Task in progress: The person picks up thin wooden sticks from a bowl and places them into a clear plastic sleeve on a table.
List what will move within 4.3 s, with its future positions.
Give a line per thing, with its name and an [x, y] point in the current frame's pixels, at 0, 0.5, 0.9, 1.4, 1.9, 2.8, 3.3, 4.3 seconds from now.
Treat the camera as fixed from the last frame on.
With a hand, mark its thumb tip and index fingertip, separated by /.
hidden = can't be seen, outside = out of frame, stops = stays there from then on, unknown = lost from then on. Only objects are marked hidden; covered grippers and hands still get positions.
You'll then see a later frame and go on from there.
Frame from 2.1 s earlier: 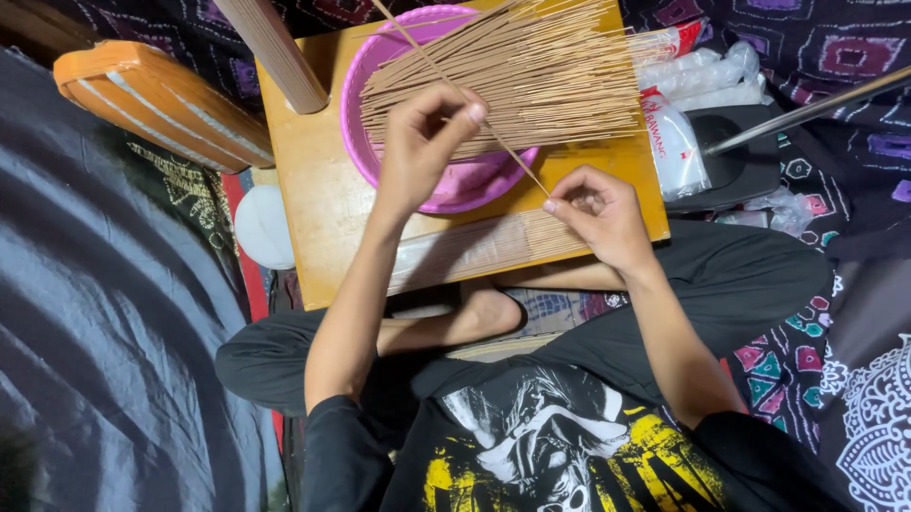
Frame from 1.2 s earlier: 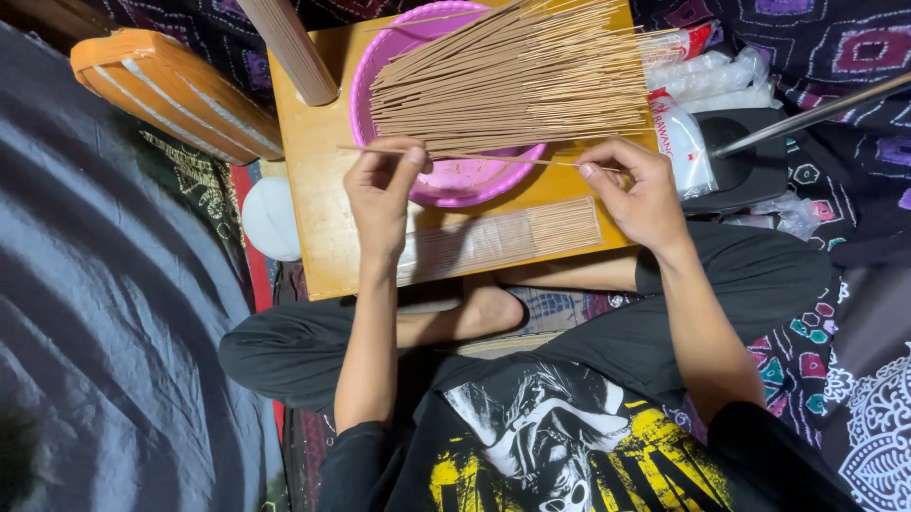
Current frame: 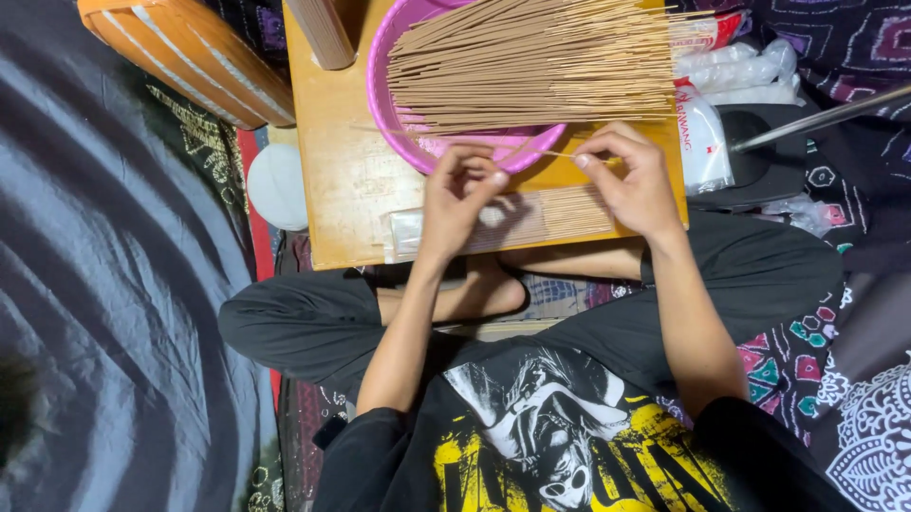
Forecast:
thin wooden incense stick: [481, 142] [522, 165] [497, 127] [465, 162] [542, 137] [536, 168] [516, 95] [565, 109]
left hand: [504, 174]/[486, 146] [446, 156]/[441, 152] [488, 166]/[471, 142] [526, 178]/[524, 169] [362, 144]/[368, 150] [436, 164]/[430, 162] [536, 190]/[529, 147] [579, 173]/[575, 159]
right hand: [580, 159]/[575, 157] [607, 172]/[603, 171] [592, 174]/[589, 170] [564, 191]/[559, 187] [638, 179]/[636, 170] [638, 181]/[633, 174] [585, 187]/[583, 176] [568, 194]/[565, 185]

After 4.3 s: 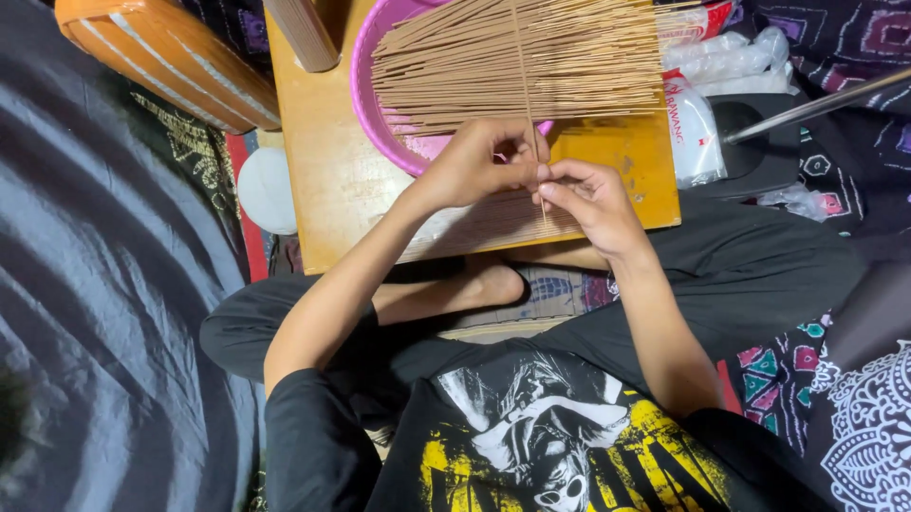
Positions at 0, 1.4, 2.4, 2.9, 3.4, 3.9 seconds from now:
thin wooden incense stick: [528, 107] [535, 126] [559, 112] [547, 133] [542, 137] [552, 153]
left hand: [545, 170]/[540, 156] [542, 157]/[535, 157] [490, 182]/[495, 177] [464, 174]/[462, 172] [442, 175]/[439, 173] [488, 187]/[488, 186]
right hand: [539, 190]/[535, 181] [531, 199]/[526, 194] [533, 140]/[532, 124] [574, 123]/[575, 109] [639, 110]/[639, 98] [512, 185]/[511, 169]

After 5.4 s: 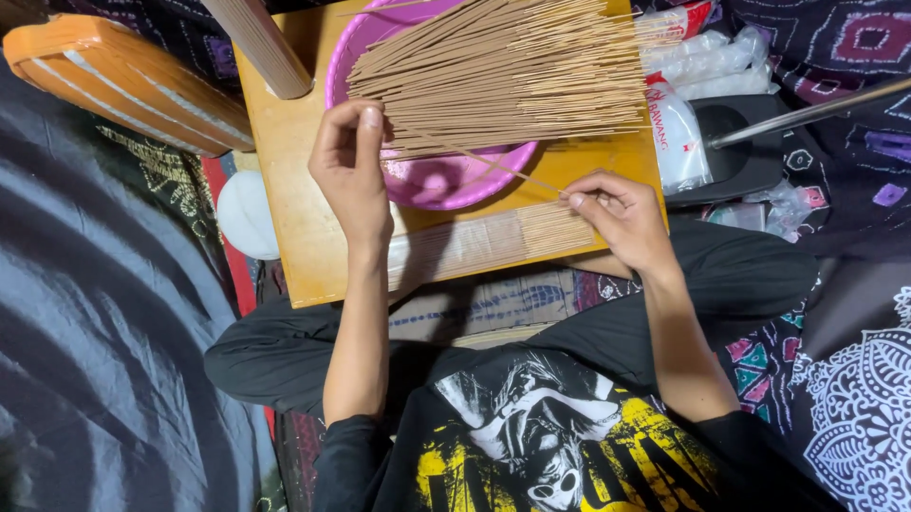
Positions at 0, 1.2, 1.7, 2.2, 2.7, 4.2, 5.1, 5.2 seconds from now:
thin wooden incense stick: [498, 166] [651, 197] [721, 216] [658, 205] [606, 204] [542, 213] [481, 218] [477, 218]
left hand: [380, 113]/[386, 115] [517, 216]/[512, 224] [584, 228]/[578, 222] [546, 253]/[542, 238] [475, 256]/[470, 226] [469, 258]/[471, 222] [467, 252]/[472, 225] [469, 249]/[472, 225]
right hand: [569, 205]/[563, 195] [741, 210]/[737, 200] [815, 230]/[809, 217] [743, 212]/[738, 204] [687, 207]/[683, 200] [633, 206]/[630, 196] [574, 208]/[563, 201] [573, 211]/[562, 201]

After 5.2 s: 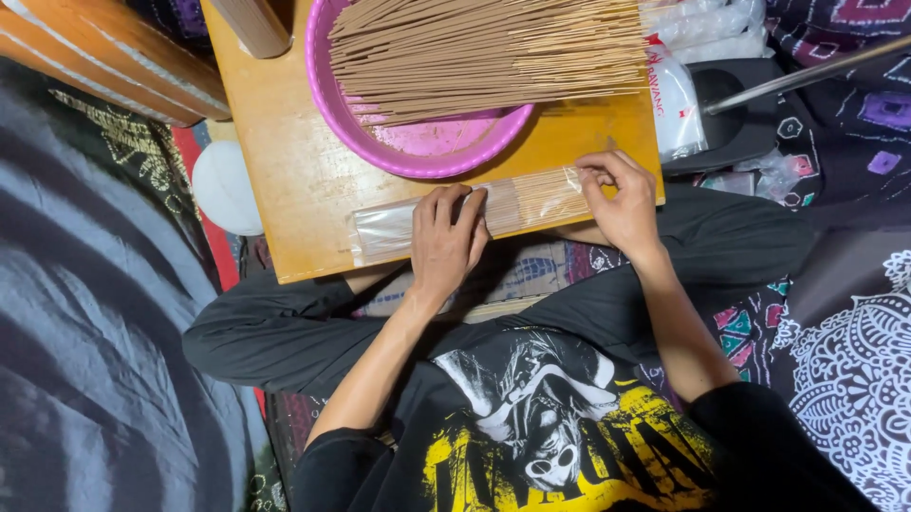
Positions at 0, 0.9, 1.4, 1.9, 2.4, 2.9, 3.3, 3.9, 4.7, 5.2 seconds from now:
thin wooden incense stick: hidden hidden hidden [511, 104] [431, 103] [441, 124] [498, 94] outside hidden hidden
left hand: [480, 216]/[484, 190] [491, 249]/[474, 196] [497, 250]/[475, 194] [499, 216]/[496, 182] [519, 140]/[509, 121] [486, 131]/[484, 119] [390, 90]/[392, 84] outside outside [422, 34]/outside
right hand: [587, 176]/[578, 165] [486, 239]/[501, 250] [585, 146]/[586, 142] [580, 86]/[580, 88] [511, 138]/[508, 132] [525, 138]/[522, 132] [589, 93]/[584, 90] outside outside outside

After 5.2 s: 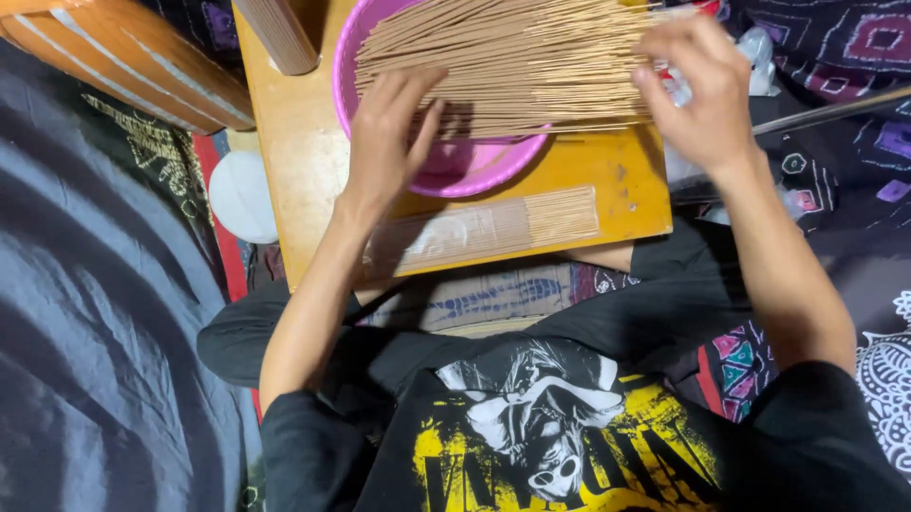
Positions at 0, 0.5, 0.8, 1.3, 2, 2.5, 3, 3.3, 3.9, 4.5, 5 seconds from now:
thin wooden incense stick: hidden [505, 153] [474, 147] [457, 166] [476, 195] [477, 172] [472, 177] [511, 183] [479, 171] [484, 197] [547, 114]
left hand: [438, 93]/[442, 63] [482, 178]/[490, 165] [507, 191]/[508, 172] [512, 194]/[510, 187] [393, 153]/[392, 155] [529, 208]/[515, 181] [487, 184]/[482, 175] [430, 156]/[424, 151] [527, 206]/[518, 183] [442, 120]/[436, 120] [528, 225]/[525, 209]
right hand: [640, 60]/[639, 41] [568, 151]/[570, 152] [569, 168]/[563, 166] [537, 222]/[529, 214] [565, 231]/[555, 225] [538, 208]/[536, 194] [551, 214]/[545, 206] [578, 210]/[572, 205] [548, 202]/[546, 190] [524, 262]/[516, 256] [527, 199]/[529, 191]

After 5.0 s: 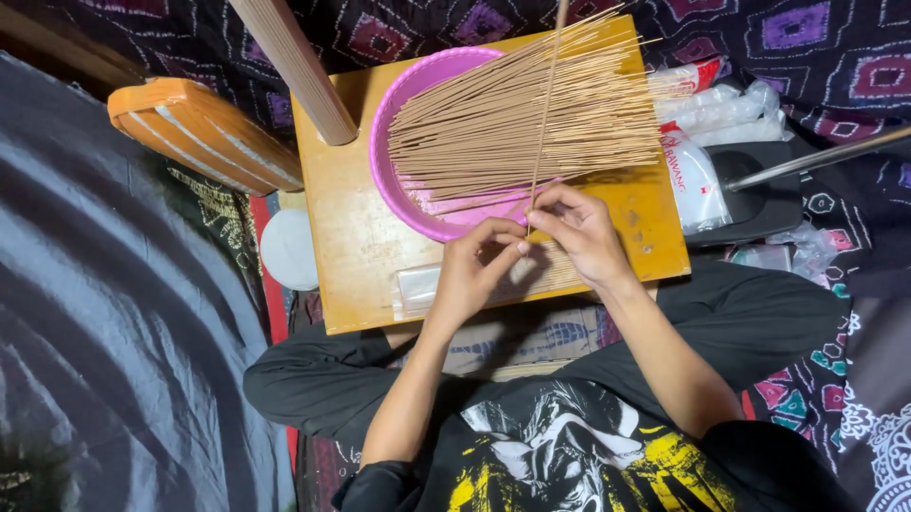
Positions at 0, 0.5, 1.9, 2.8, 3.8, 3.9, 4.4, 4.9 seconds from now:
thin wooden incense stick: [541, 142] [513, 152] [544, 199] [533, 205] [514, 208] [513, 208] [529, 204] [527, 217]
left hand: [527, 244]/[524, 229] [522, 261]/[522, 253] [520, 276]/[527, 265] [487, 253]/[489, 248] [459, 242]/[462, 249] [443, 244]/[446, 251] [491, 241]/[489, 242] [473, 261]/[472, 255]
right hand: [526, 220]/[529, 213] [511, 221]/[511, 213] [576, 115]/[570, 111] [573, 175]/[567, 164] [536, 196]/[533, 186] [583, 169]/[579, 160] [516, 221]/[512, 208] [610, 170]/[609, 158]

